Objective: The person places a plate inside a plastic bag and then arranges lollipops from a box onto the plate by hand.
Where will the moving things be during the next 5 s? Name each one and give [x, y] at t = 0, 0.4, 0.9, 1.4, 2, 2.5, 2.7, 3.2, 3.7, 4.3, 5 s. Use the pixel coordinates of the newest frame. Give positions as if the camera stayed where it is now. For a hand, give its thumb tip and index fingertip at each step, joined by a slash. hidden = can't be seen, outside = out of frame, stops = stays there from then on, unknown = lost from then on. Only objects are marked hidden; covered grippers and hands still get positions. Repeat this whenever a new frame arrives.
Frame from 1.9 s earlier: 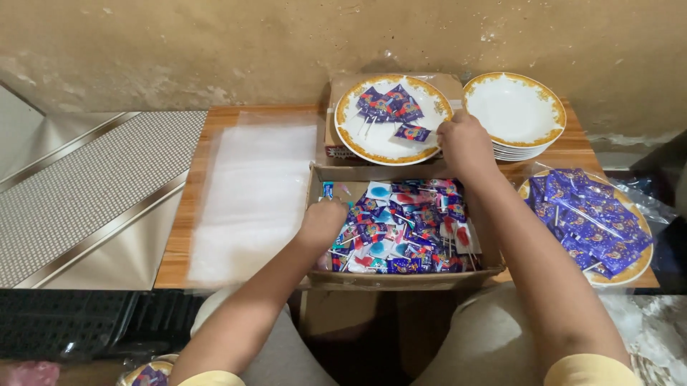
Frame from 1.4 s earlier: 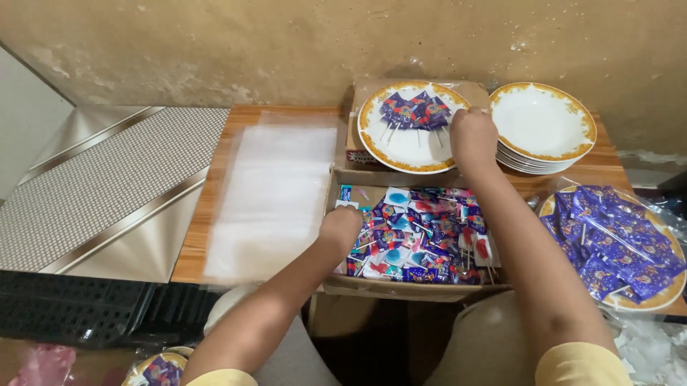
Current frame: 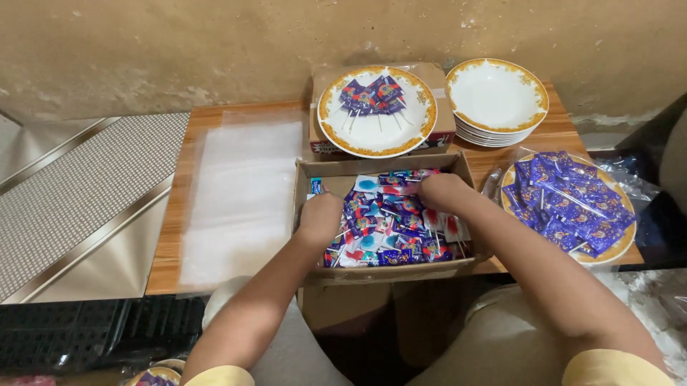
purple wrapped lollipop: hidden hidden [390, 151] [375, 112] [367, 102] [363, 104] stops
purple wrapped lollipop: hidden hidden hidden hidden hidden hidden hidden hidden [391, 192] [387, 126] [394, 98]
left hand: [335, 223]/[331, 214] [328, 221]/[325, 222] [360, 169]/[360, 172] [357, 131]/[356, 134] [348, 119]/[351, 120] [346, 112]/[342, 102] [357, 129]/[347, 126] [325, 228]/[324, 227] [346, 225]/[341, 219] [339, 223]/[336, 223] [336, 228]/[331, 224]
right hand: [424, 204]/[428, 202] [426, 195]/[429, 197] [427, 197]/[425, 196] [428, 192]/[431, 191] [428, 190]/[430, 191] [431, 195]/[431, 193] [433, 197]/[434, 193] [428, 193]/[431, 193] [420, 190]/[418, 190] [416, 131]/[415, 130] [413, 109]/[421, 108]

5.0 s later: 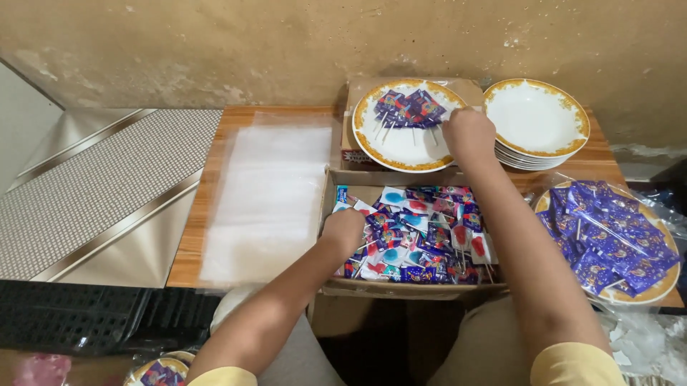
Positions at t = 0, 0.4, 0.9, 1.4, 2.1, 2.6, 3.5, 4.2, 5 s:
purple wrapped lollipop: hidden hidden hidden [369, 217] [392, 102] [405, 98] [390, 101] stops
purple wrapped lollipop: hidden hidden hidden hidden hidden hidden [408, 199] [441, 115] [433, 108]
left hand: [359, 237]/[353, 233] [356, 236]/[355, 231] [351, 225]/[351, 224] [361, 221]/[361, 222] [388, 127]/[387, 127] [405, 124]/[399, 112] [341, 232]/[339, 226] [333, 213]/[339, 215] [353, 216]/[352, 213]
right hand: [448, 124]/[456, 124] [445, 123]/[456, 126] [447, 215]/[450, 217] [441, 227]/[437, 219] [437, 212]/[437, 216] [435, 215]/[435, 216] [446, 205]/[446, 204] [469, 134]/[466, 136] [434, 119]/[440, 120]

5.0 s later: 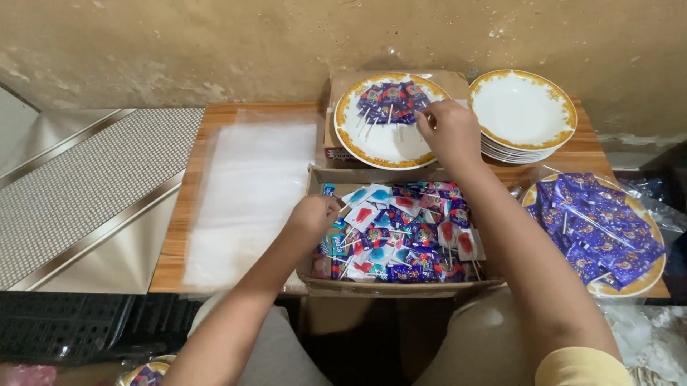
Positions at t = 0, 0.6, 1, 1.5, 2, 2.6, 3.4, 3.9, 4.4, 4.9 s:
purple wrapped lollipop: [357, 196] [354, 183] [362, 203] [411, 146] [426, 134] [377, 100] [367, 95] stops
purple wrapped lollipop: hidden hidden hidden hidden hidden hidden hidden hidden [425, 163] [428, 120]
left hand: [338, 217]/[338, 214] [327, 208]/[332, 202] [332, 213]/[333, 209] [381, 161]/[382, 159] [399, 146]/[399, 147] [366, 123]/[366, 126] [367, 161]/[360, 154] [362, 247]/[363, 233] [353, 230]/[353, 230] [338, 227]/[341, 228]
right hand: [417, 116]/[424, 117] [408, 204]/[410, 204] [404, 202]/[410, 202] [409, 204]/[412, 204] [409, 203]/[413, 201] [410, 202]/[412, 203] [411, 201]/[416, 204] [420, 199]/[422, 201] [463, 175]/[460, 173] [449, 138]/[456, 135]

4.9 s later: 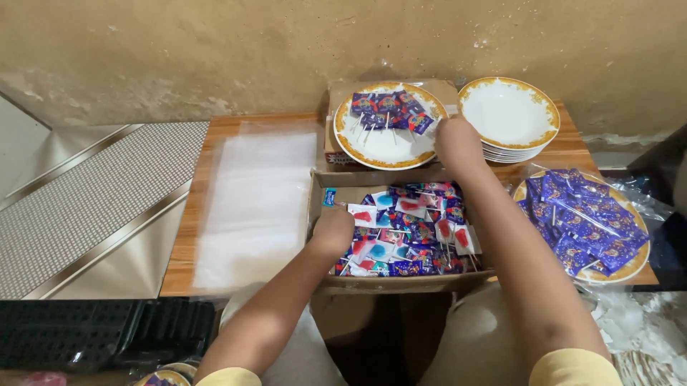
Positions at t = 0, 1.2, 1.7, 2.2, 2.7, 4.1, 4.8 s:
purple wrapped lollipop: [420, 122] [408, 104] stops
purple wrapped lollipop: hidden hidden [410, 158] [382, 111] [378, 105] [371, 112] [371, 112]
left hand: [338, 227]/[341, 228] [338, 221]/[338, 222] [378, 173]/[377, 174] [368, 128]/[365, 130] [375, 118]/[366, 108] [374, 225]/[377, 210] [350, 202]/[361, 201]
right hand: [440, 138]/[446, 135] [418, 120]/[424, 112] [452, 119]/[458, 118] [453, 142]/[461, 144] [453, 143]/[458, 143] [395, 208]/[387, 196] [398, 201]/[394, 195]

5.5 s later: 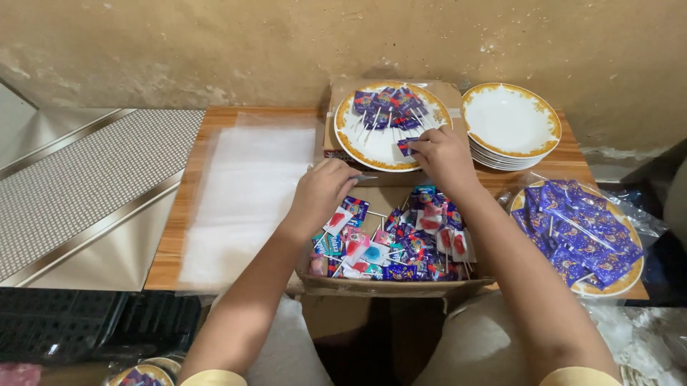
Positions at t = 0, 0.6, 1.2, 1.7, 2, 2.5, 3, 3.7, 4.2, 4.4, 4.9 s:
purple wrapped lollipop: [363, 178] [362, 174] [370, 167] [399, 147] [401, 145] [401, 144] [394, 142] stops
purple wrapped lollipop: hidden hidden hidden hidden hidden hidden hidden hidden [351, 190] [344, 183] [323, 163]
left hand: [354, 181]/[358, 176] [353, 178]/[354, 174] [361, 174]/[365, 168] [389, 154]/[390, 151] [391, 149]/[395, 149] [390, 151]/[397, 148] [352, 209]/[360, 206] [347, 217]/[353, 215] [337, 195]/[352, 175] [332, 189]/[344, 174] [321, 166]/[324, 153]
right hand: [416, 153]/[413, 148] [408, 155]/[406, 146] [406, 150]/[412, 142] [429, 153]/[435, 147] [438, 149]/[444, 147] [426, 159]/[429, 155] [395, 223]/[393, 215] [393, 224]/[390, 225] [403, 154]/[397, 151] [392, 155]/[390, 155] [390, 156]/[389, 153]

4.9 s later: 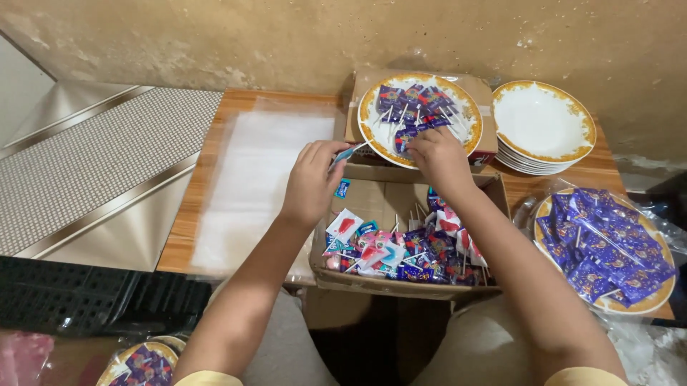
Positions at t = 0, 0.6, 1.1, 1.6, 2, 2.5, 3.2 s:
purple wrapped lollipop: [343, 155] [367, 143] [386, 138] stops
left hand: [343, 160]/[347, 147] [358, 148]/[369, 139] [378, 150]/[387, 148] [394, 155]/[392, 140] [387, 180]/[387, 174] [365, 269]/[368, 230] [383, 233]/[378, 226]
right hand: [412, 152]/[412, 149] [399, 158]/[405, 138] [399, 158]/[405, 143] [399, 159]/[405, 141] [430, 175]/[442, 177] [387, 267]/[385, 238] [419, 213]/[413, 203]

